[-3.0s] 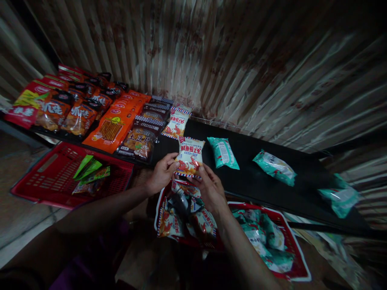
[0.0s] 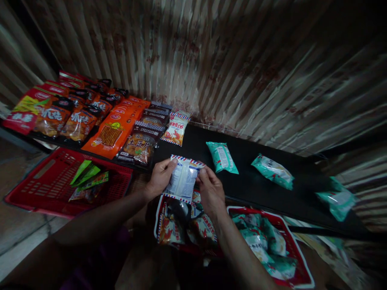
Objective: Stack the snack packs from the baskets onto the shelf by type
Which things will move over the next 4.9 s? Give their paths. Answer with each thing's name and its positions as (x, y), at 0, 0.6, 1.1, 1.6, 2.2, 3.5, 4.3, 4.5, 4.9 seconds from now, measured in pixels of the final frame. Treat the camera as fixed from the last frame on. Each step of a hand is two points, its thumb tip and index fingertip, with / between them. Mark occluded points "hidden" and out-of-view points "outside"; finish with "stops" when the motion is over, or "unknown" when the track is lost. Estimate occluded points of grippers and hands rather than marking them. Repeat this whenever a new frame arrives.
white and orange shrimp snack pack: (183, 178) (194, 182) (196, 180) (185, 165) (183, 162) (188, 159) (194, 160) (198, 163) (196, 163)
left hand: (176, 161)/(176, 170) (186, 170)/(189, 174) (188, 182)/(191, 180) (177, 165)/(180, 169) (176, 164)/(178, 166) (184, 172)/(184, 166) (187, 182)/(186, 165) (186, 184)/(190, 167) (183, 181)/(192, 170)
right hand: (200, 169)/(198, 165) (211, 167)/(209, 168) (212, 166)/(209, 168) (204, 170)/(198, 167) (195, 176)/(194, 170) (196, 172)/(202, 163) (200, 177)/(204, 159) (197, 178)/(205, 161) (209, 173)/(199, 163)

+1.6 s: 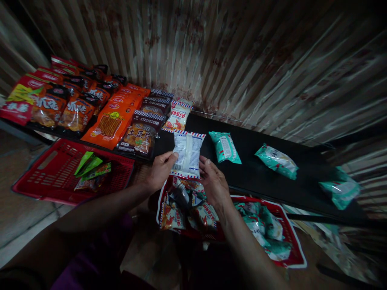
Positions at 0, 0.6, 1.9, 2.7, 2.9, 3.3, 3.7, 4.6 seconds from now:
white and orange shrimp snack pack: (187, 155) (185, 151) (191, 149) (196, 149) (201, 152) (199, 153) (198, 152) (184, 153)
left hand: (179, 155)/(182, 158) (178, 154)/(180, 156) (186, 162)/(185, 155) (189, 171)/(188, 154) (188, 173)/(193, 157) (185, 170)/(194, 159) (185, 169)/(195, 159) (177, 146)/(179, 143)
right hand: (207, 159)/(200, 157) (197, 166)/(196, 160) (199, 162)/(204, 153) (203, 167)/(207, 148) (199, 167)/(208, 151) (212, 162)/(202, 153) (202, 159)/(199, 153) (189, 159)/(188, 152)

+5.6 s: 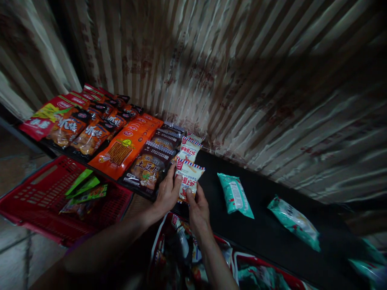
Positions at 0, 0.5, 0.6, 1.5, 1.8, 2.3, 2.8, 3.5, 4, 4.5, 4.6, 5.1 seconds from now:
white and orange shrimp snack pack: (188, 179) (189, 170) (188, 170) stops
left hand: (179, 176)/(176, 164) (180, 179)/(180, 165) (180, 179)/(180, 164) (180, 179)/(185, 166) stops
right hand: (189, 189)/(194, 178) (189, 178)/(194, 170) (189, 177)/(193, 169) (188, 173)/(192, 169) (198, 165)/(201, 163) (201, 145)/(201, 145) (197, 143)/(198, 142) (196, 143)/(197, 143) (200, 148)/(200, 147) (199, 157)/(200, 155) (199, 160)/(199, 157) (197, 164)/(197, 162)

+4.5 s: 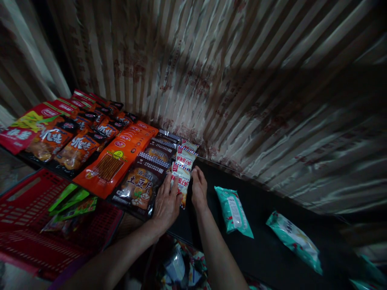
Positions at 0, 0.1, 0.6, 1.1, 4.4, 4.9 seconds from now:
left hand: (179, 194)/(178, 178) (179, 194)/(177, 178) (179, 197)/(179, 179) (178, 195)/(179, 178) outside/(163, 289) outside/(172, 273)
right hand: (195, 170)/(195, 166) (194, 173)/(195, 169) (193, 178)/(193, 175) (192, 177)/(192, 173) outside (186, 284)/(188, 278)

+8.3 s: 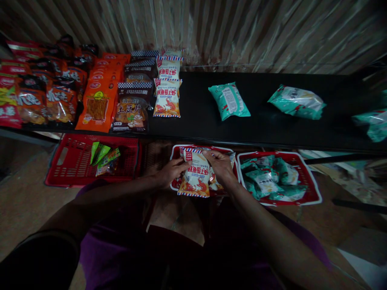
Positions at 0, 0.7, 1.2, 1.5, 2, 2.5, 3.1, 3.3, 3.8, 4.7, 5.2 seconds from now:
white and orange shrimp snack pack: (195, 172) (196, 150) (208, 142) (207, 142) (207, 142) (205, 141) (203, 149) (195, 157) (195, 156) (206, 143) (197, 142)
left hand: (195, 163)/(196, 165) (193, 141)/(193, 141) (207, 148)/(204, 143) (198, 147)/(197, 146) (203, 153)/(198, 147) (202, 155)/(196, 146) (191, 137)/(188, 123) (194, 138)/(194, 137) (186, 132)/(187, 137) (189, 135)/(190, 131) (185, 134)/(188, 133)
right hand: (203, 152)/(203, 154) (204, 163)/(201, 153) (212, 156)/(213, 147) (211, 156)/(211, 146) (211, 156)/(212, 146) (216, 157)/(213, 144) (212, 161)/(208, 149) (205, 168)/(202, 155) (213, 166)/(203, 156) (221, 171)/(218, 155) (201, 175)/(190, 166)

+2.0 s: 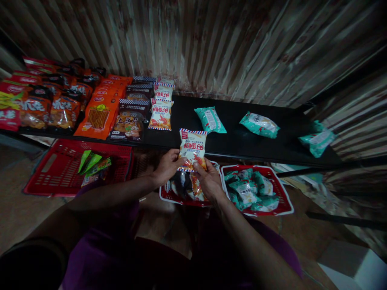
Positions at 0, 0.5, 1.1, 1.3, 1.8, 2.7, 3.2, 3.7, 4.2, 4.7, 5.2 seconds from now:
white and orange shrimp snack pack: (192, 151) (190, 150) (189, 156) (182, 163) (182, 162) (190, 150) (184, 149) (181, 157) (190, 170) (199, 167) (203, 166)
left hand: (189, 159)/(185, 155) (188, 161)/(184, 154) (179, 146)/(177, 134) (181, 146)/(182, 146) (175, 141)/(176, 146) (177, 144)/(178, 141) (174, 142)/(177, 143) (174, 142)/(178, 145) (186, 155)/(189, 156) (193, 166)/(197, 163) (196, 170)/(195, 173)
right hand: (195, 162)/(196, 155) (198, 162)/(197, 153) (195, 166)/(193, 157) (190, 172)/(188, 162) (196, 170)/(189, 163) (202, 173)/(198, 159) (186, 178)/(177, 169) (200, 164)/(197, 157) (207, 154)/(204, 155) (215, 151)/(214, 152) (219, 150)/(219, 152)

